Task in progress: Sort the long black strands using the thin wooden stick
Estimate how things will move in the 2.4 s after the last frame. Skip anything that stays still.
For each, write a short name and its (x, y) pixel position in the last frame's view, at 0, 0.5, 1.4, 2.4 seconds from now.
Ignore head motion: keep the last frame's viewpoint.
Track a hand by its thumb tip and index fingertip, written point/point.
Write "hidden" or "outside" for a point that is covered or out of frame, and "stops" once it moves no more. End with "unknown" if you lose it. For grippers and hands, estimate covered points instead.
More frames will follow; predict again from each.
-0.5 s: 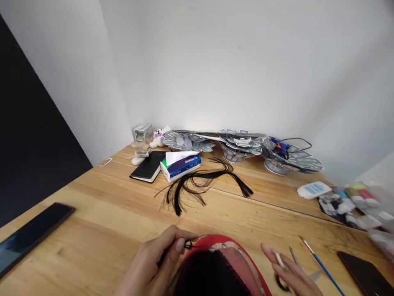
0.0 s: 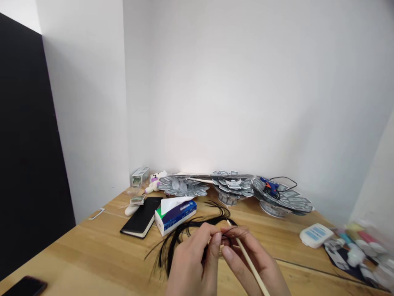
thin wooden stick: (250, 262) (239, 255) (242, 261) (263, 266)
thin lock of long black strands: (223, 242) (220, 229) (181, 222) (197, 219)
left hand: (217, 235)/(226, 243) (214, 217)/(213, 230) (160, 196)/(165, 193) (175, 204)/(184, 198)
right hand: (224, 246)/(219, 235) (213, 238)/(212, 246) (215, 251)/(208, 265) (216, 251)/(215, 260)

